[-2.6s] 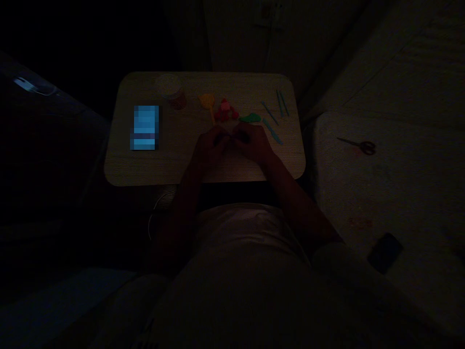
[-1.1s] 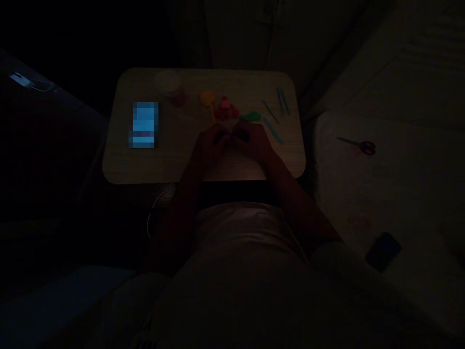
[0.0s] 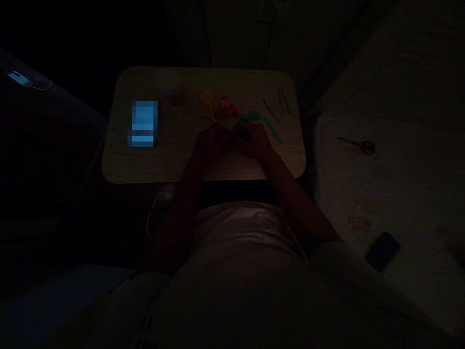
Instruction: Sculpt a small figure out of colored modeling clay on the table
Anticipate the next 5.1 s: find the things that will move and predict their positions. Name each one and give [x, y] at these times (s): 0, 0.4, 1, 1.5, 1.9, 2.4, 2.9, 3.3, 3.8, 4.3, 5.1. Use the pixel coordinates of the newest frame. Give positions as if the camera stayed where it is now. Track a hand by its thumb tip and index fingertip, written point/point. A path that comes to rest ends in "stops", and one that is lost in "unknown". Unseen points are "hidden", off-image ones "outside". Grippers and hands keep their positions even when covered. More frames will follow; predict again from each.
right hand: [229, 138]/[231, 135] [230, 138]/[231, 136] [230, 137]/[231, 135] [230, 138]/[231, 135] [230, 138]/[231, 136] [229, 138]/[231, 135] [229, 138]/[229, 136] [228, 137]/[231, 139] [237, 121]/[235, 127] [232, 127]/[231, 124] [228, 137]/[230, 132]

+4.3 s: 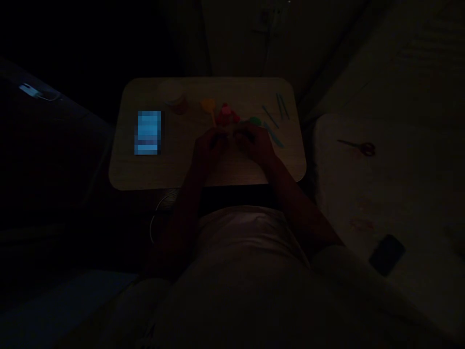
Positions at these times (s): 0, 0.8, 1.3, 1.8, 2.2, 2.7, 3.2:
left hand: [224, 137]/[227, 136] [232, 142]/[230, 146] [232, 143]/[229, 145] [219, 133]/[218, 148] [226, 134]/[221, 139] [227, 137]/[222, 140] [227, 138]/[222, 141]
right hand: [232, 135]/[231, 131] [229, 144]/[231, 138] [229, 145]/[229, 139] unknown

